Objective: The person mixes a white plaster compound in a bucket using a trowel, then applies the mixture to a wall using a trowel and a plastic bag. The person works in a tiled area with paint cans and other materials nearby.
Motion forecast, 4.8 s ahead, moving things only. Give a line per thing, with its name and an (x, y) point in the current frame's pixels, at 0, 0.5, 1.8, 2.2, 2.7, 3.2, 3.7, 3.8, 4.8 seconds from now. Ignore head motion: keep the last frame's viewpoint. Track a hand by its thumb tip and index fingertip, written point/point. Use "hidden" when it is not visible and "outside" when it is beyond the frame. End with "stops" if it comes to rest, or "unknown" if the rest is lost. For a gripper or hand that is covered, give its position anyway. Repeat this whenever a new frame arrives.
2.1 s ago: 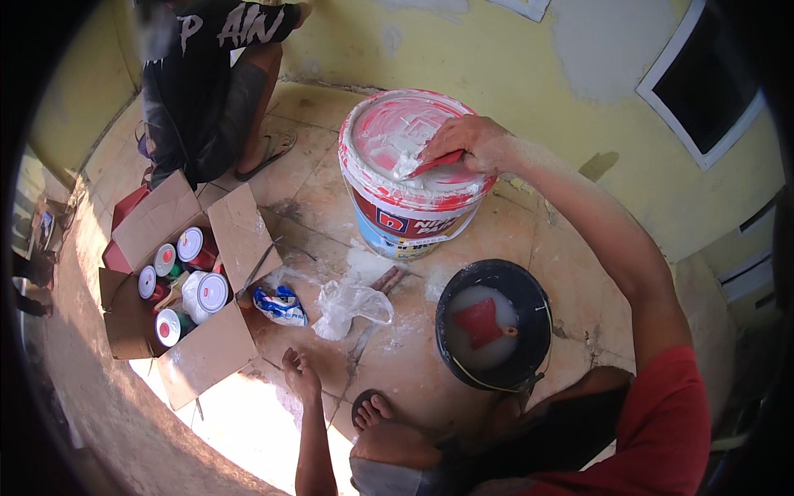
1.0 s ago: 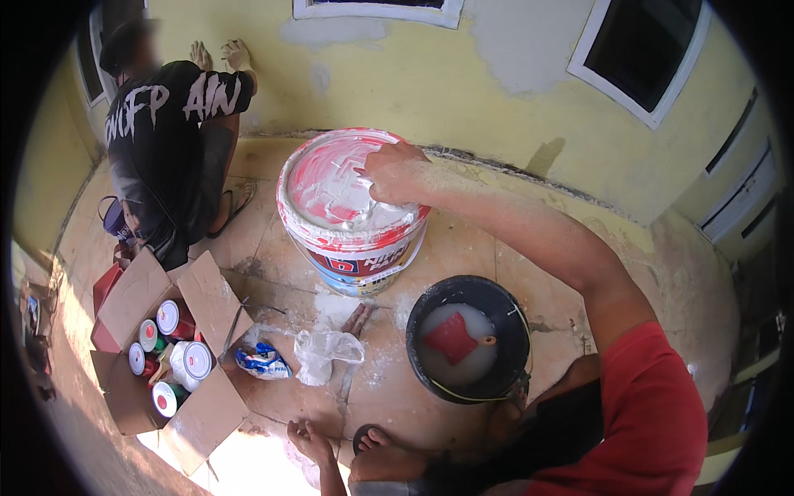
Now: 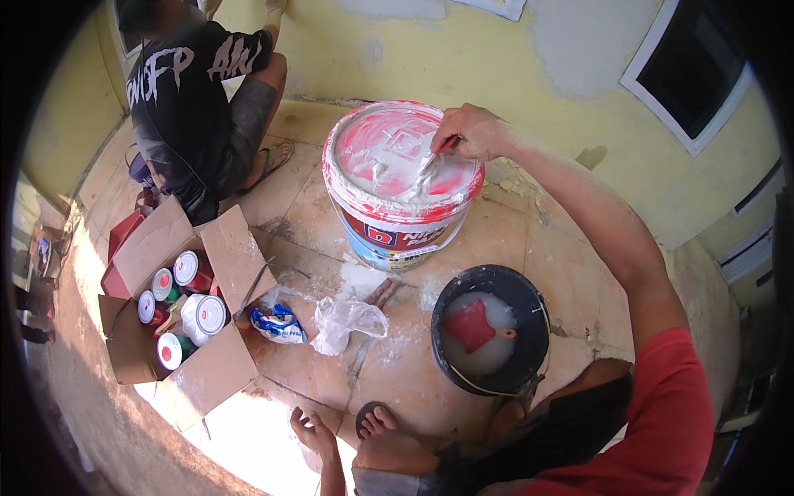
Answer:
red plastic putty scraper: (434, 156) (402, 136) (392, 147) (428, 200) (423, 165) (422, 170) (418, 163) stops
clear plastic bag of white powder: (345, 322) (345, 322) (345, 322) (345, 322) (345, 322) (337, 326) (312, 300) (303, 272) (361, 146)
left hand: (314, 414)/(298, 407) (321, 399)/(307, 392) (351, 399)/(341, 391) (349, 412)/(341, 405) (407, 355)/(404, 340) (341, 344)/(313, 327) (324, 333)/(314, 316) (312, 320)/(304, 294) (322, 153)/(308, 133)
right hand: (453, 149)/(428, 150) (424, 142)/(403, 138) (410, 151)/(409, 140) (460, 201)/(432, 190) (448, 168)/(431, 163) (443, 173)/(426, 162) (438, 164)/(427, 158) stops

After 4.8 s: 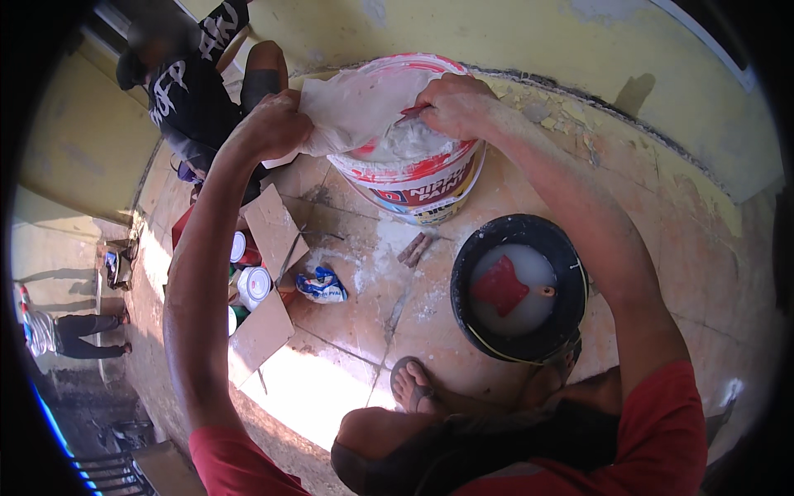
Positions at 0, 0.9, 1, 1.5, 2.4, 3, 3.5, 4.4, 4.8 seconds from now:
red plastic putty scraper: (412, 113) (411, 114) (410, 115) (413, 113) (411, 120) (411, 118) (410, 118) (434, 118) (396, 147)
clear plastic bag of white powder: (351, 112) (336, 100) (332, 100) (329, 105) (320, 121) (339, 164) (319, 142) (353, 278) (380, 285)
left hand: (304, 131)/(294, 115) (284, 106)/(283, 92) (281, 106)/(282, 93) (276, 112)/(280, 94) (316, 125)/(313, 122) (352, 187)/(333, 172) (333, 159)/(323, 147) (359, 291)/(351, 280) (373, 303)/(355, 289)
right hand: (432, 117)/(423, 109) (428, 117)/(422, 107) (429, 117)/(423, 107) (432, 117)/(423, 110) (431, 124)/(422, 114) (430, 119)/(423, 110) (431, 120)/(425, 113) (466, 110)/(445, 107) (415, 148)/(403, 141)

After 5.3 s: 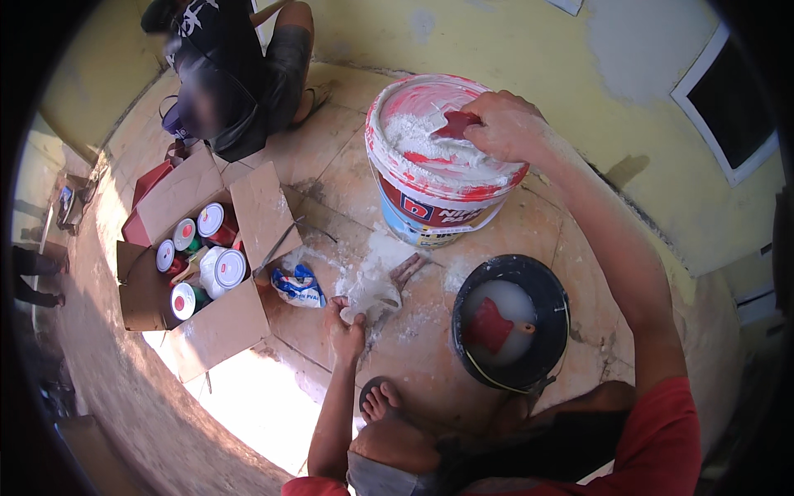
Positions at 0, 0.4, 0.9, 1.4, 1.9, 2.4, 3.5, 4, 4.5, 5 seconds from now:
red plastic putty scraper: (457, 125) (376, 125) (467, 133) (456, 113) (484, 113) (515, 117) (500, 120) (502, 115) (487, 115) (505, 170)
clear plastic bag of white powder: (371, 299) (370, 292) (347, 290) (363, 288) stops
left hand: (358, 314)/(346, 300) (359, 293)/(350, 289) (332, 301)/(324, 299) (493, 309)/(494, 307) (487, 285)/(489, 288) (484, 180)/(489, 190) (493, 294)/(492, 302) (474, 128)/(482, 142) (427, 66)/(422, 85) (459, 299)/(443, 287)
right hand: (476, 137)/(468, 129) (396, 139)/(400, 129) (486, 141)/(470, 130) (471, 121)/(463, 108) (491, 110)/(487, 105) (519, 116)/(516, 114) (507, 119)/(501, 112) (509, 116)/(508, 113) (507, 127)/(494, 111) (530, 168)/(508, 163)

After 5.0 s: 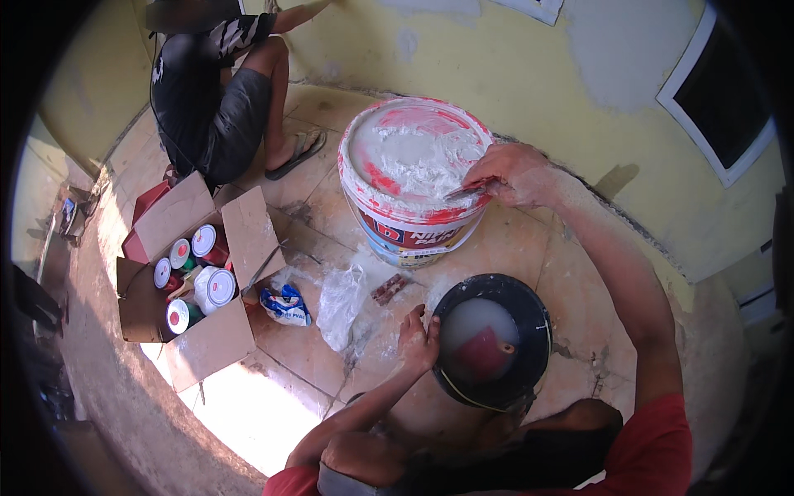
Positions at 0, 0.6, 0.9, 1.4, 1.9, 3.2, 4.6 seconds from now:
red plastic putty scraper: (469, 190) (409, 160) (419, 127) (394, 110) (425, 157) (432, 137) (448, 146)
left hand: (434, 318)/(420, 307) (438, 318)/(427, 306) (447, 317)/(437, 303) stops
right hand: (494, 186)/(471, 182) (429, 163)/(408, 152) (438, 140)/(423, 129) (407, 118)/(403, 110) (448, 146)/(422, 153) (439, 149)/(450, 138) (466, 155)/(453, 142)

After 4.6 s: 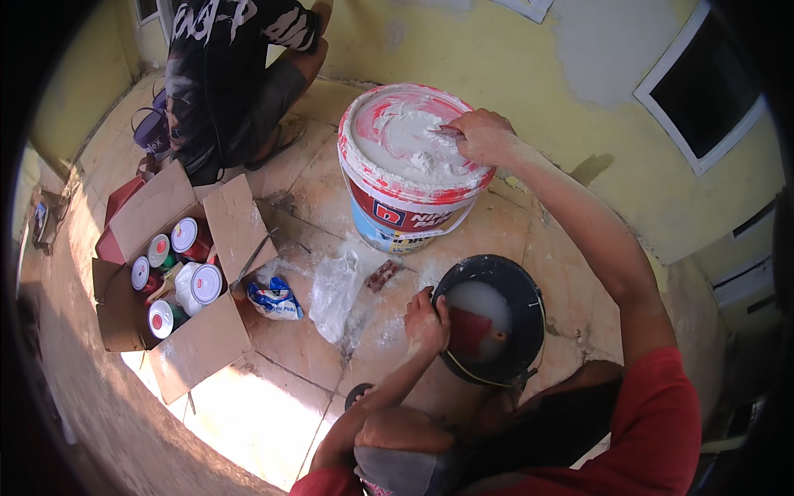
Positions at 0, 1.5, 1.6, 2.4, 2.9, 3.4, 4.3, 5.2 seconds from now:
red plastic putty scraper: (447, 131) (436, 120) (433, 140) (408, 135) (468, 172) (420, 121) (406, 145) (447, 109)
right hand: (465, 140)/(451, 128) (464, 126)/(441, 117) (458, 146)/(433, 138) (433, 139)/(418, 131) (492, 169)/(462, 166) (445, 130)/(424, 121) (428, 143)/(403, 137) (451, 110)/(444, 97)

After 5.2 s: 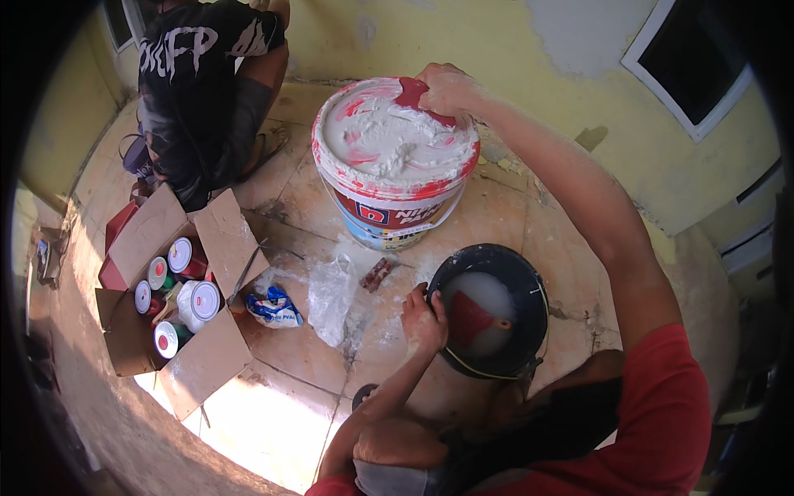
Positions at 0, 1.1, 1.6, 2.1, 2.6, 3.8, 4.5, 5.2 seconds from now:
red plastic putty scraper: (421, 99) (452, 95) (481, 113) (416, 100) (413, 116) (450, 99) (441, 145) (433, 136)
left hand: (437, 294)/(423, 285) (439, 293)/(424, 284) (438, 294)/(423, 284) (438, 294)/(423, 284) (439, 293)/(425, 284) (438, 297)/(424, 287) (439, 294)/(424, 285) (358, 309)/(313, 295)
right hand: (425, 100)/(417, 88) (452, 92)/(457, 84) (480, 103)/(481, 101) (418, 107)/(416, 104) (428, 117)/(419, 103) (453, 103)/(452, 102) (462, 139)/(432, 137) (467, 135)/(432, 128)

